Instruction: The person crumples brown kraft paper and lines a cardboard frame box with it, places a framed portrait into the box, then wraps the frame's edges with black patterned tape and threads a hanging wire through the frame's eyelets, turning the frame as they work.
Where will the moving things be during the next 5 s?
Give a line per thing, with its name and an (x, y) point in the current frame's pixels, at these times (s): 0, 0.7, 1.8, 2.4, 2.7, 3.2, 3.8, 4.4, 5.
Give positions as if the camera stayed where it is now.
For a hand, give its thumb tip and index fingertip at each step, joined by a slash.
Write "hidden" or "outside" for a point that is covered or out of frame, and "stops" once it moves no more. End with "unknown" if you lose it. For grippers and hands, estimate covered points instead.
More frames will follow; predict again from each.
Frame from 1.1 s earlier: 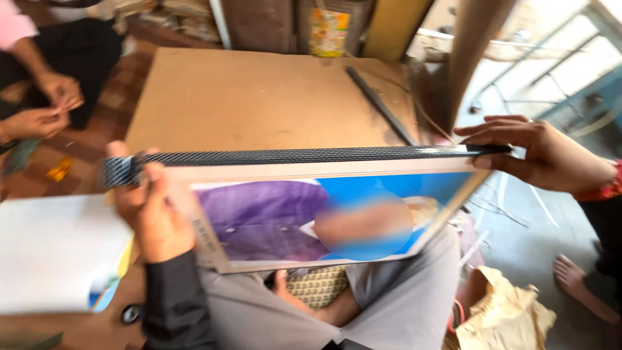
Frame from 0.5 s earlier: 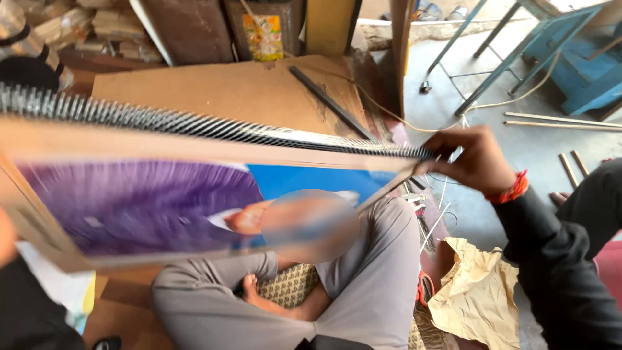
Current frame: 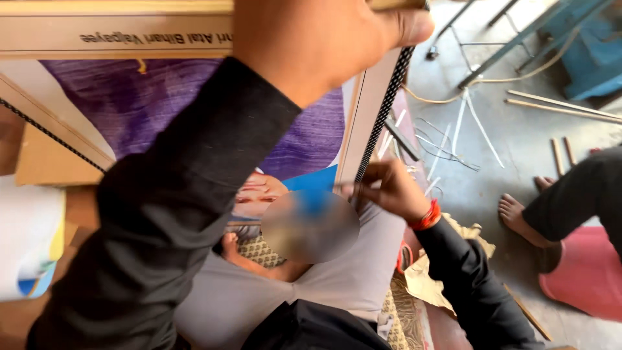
framed portrait: (248, 136) (246, 129) (260, 115) (231, 128) (228, 127) (230, 124) (213, 117) (166, 57) (210, 39)
left hand: (431, 30)/(389, 5) outside outside outside outside outside outside outside outside
right hand: (349, 191)/(353, 185) (404, 79)/(416, 46) (445, 69)/(443, 68) (440, 35)/(447, 30) (441, 57)/(437, 14) (182, 48)/outside outside outside (20, 15)/outside

